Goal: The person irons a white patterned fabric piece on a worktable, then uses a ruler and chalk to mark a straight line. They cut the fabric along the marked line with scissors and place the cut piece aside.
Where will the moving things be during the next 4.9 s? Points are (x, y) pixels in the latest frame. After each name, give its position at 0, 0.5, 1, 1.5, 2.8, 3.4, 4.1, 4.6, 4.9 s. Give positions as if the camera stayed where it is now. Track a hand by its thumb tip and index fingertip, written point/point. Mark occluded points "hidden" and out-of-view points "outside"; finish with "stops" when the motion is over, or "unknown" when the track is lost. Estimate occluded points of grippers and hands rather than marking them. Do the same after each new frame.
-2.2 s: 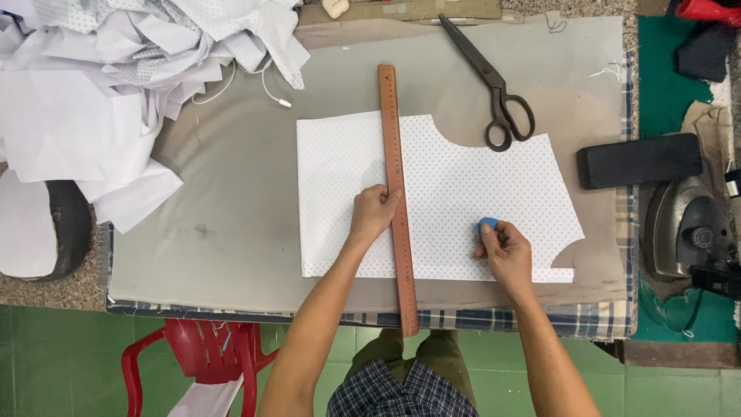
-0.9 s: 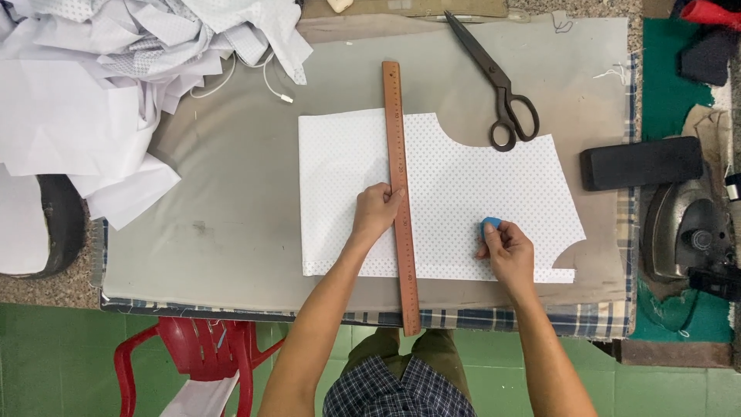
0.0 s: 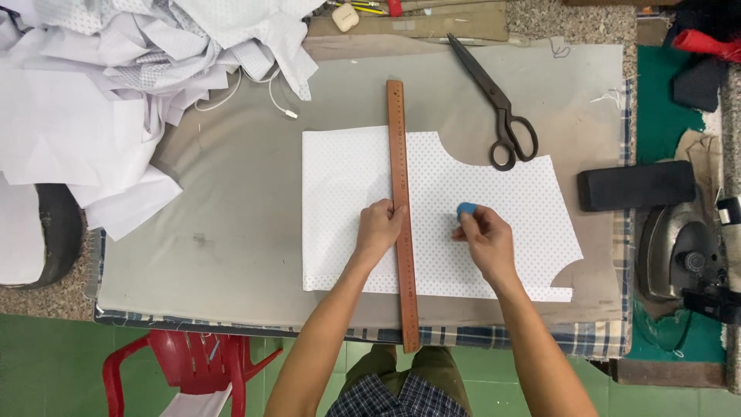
blue tailor's chalk: (467, 210) (412, 129) (408, 121) (409, 122) (414, 137) (409, 137) (416, 229) (427, 218) (417, 206)
right hand: (465, 215)/(464, 212) (414, 141)/(424, 119) (411, 134)/(416, 114) (410, 135)/(415, 115) (415, 150)/(422, 128) (411, 151)/(415, 131) (418, 240)/(420, 221) (431, 229)/(434, 209) (419, 218)/(423, 198)

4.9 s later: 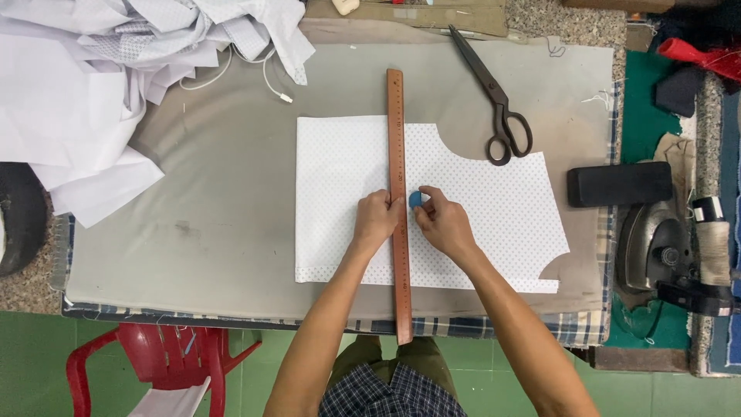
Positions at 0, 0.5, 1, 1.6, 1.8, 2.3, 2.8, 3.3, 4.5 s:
wooden ruler: (399, 206) (400, 206) (399, 207) (393, 211) (395, 212) (393, 213) (226, 205) (215, 224) (215, 224)
blue tailor's chalk: (416, 199) (412, 221) (418, 298) (550, 125) (541, 108) stops
large black scissors: (498, 96) (498, 96) (498, 96) (498, 96) (498, 96) (494, 95) (496, 251) (457, 347) (416, 343)
left hand: (399, 199)/(393, 211) (399, 199)/(394, 211) (399, 199)/(392, 213) (396, 201)/(393, 209) (397, 202)/(393, 208) (391, 202)/(389, 207) (215, 213)/(216, 222) (383, 311)/(374, 275) (399, 280)/(403, 274)
right hand: (418, 211)/(421, 192) (415, 236)/(416, 214) (423, 311)/(423, 289) (551, 136)/(562, 125) (545, 115)/(557, 104) (509, 139)/(513, 103) (489, 298)/(480, 272) (455, 395)/(450, 377) (417, 380)/(404, 375)

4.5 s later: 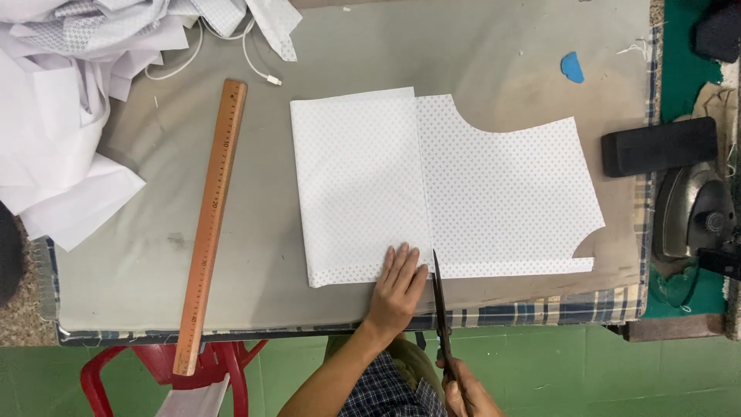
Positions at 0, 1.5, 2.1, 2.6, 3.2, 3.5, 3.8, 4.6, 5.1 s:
large black scissors: (443, 332) (443, 317) (439, 299) (439, 277) (436, 269) (438, 270) (434, 242) stops
right hand: (449, 373)/(433, 366) (441, 351)/(429, 342) (433, 338)/(428, 324) (432, 317)/(426, 301) (427, 308)/(424, 298) (436, 311)/(427, 289) (426, 282)/(422, 278) (422, 277)/(421, 283) (428, 278)/(420, 281)

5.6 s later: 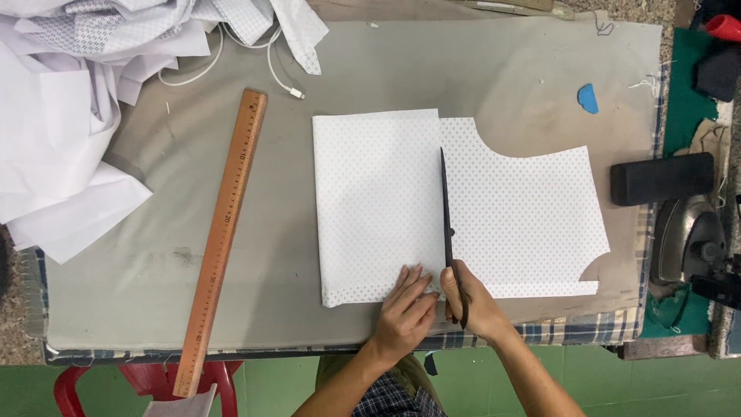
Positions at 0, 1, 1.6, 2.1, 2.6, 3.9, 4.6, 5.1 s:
large black scissors: (449, 236) (449, 239) (448, 215) (448, 215) (449, 211) (478, 203) (591, 354) (650, 357)
thin white fabric strip: hidden hidden hidden hidden hidden (449, 198) (442, 147) outside
left hand: (436, 298)/(436, 296) (437, 298)/(437, 294) (434, 298)/(435, 297) (434, 297)/(435, 298) (434, 296)/(433, 298) (443, 301)/(439, 293) (458, 171)/(454, 173) outside
right hand: (441, 274)/(440, 287) (446, 276)/(440, 291) (440, 249)/(444, 271) (439, 248)/(445, 272) (444, 245)/(444, 268) (473, 239)/(454, 244) (580, 394)/(554, 367) (628, 405)/(599, 374)

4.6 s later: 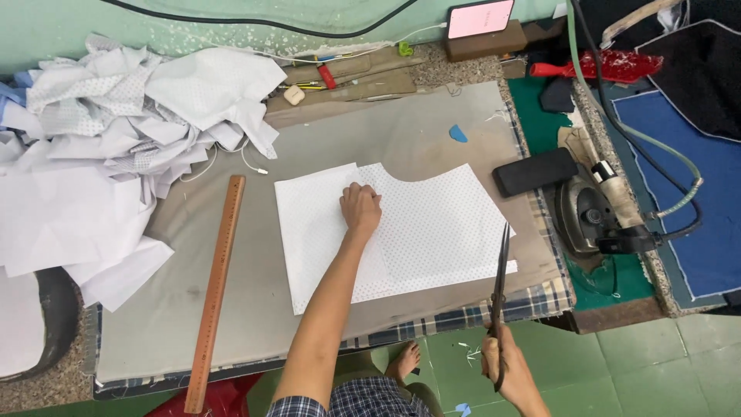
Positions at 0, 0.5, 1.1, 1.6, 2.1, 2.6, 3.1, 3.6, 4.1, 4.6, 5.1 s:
large black scissors: (497, 306) (532, 292) (457, 303) (434, 290) (436, 296) (456, 327) (489, 387) (468, 361) (442, 338) (414, 340) (412, 334)
thin white fabric strip: (358, 183) (506, 414) hidden hidden hidden hidden hidden hidden hidden hidden hidden
left hand: (377, 198)/(375, 199) outside/(495, 416) (352, 231)/(337, 207) (350, 207)/(333, 182) (410, 290)/(390, 253) (390, 288)/(364, 257) (397, 321)/(376, 293) (402, 311)/(382, 279) (394, 300)/(376, 269) (380, 286)/(375, 267) (382, 283)/(382, 274)
right hand: (488, 336)/(480, 329) (520, 331)/(511, 323) (457, 339)/(452, 332) (432, 322)/(431, 320) (434, 329)/(431, 325) (459, 365)/(451, 357) outside/(485, 414) (478, 399)/(466, 390) (444, 368)/(442, 370) (427, 367)/(412, 375) (413, 354)/(412, 364)

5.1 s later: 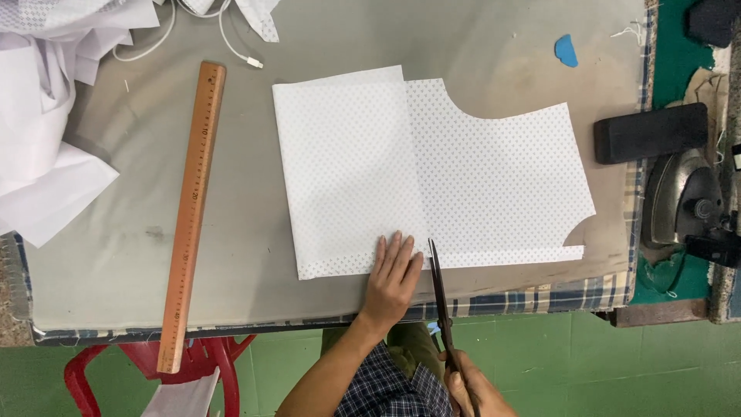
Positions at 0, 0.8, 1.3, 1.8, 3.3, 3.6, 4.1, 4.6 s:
large black scissors: (445, 326) (440, 321) (441, 321) (441, 321) (442, 323) (442, 322) (512, 131) (477, 25)
right hand: (451, 361)/(436, 352) (438, 361)/(428, 351) (438, 358)/(428, 353) (438, 358)/(431, 353) (436, 360)/(433, 363) (440, 360)/(434, 359) (498, 185)/(514, 168) (491, 83)/(493, 48)

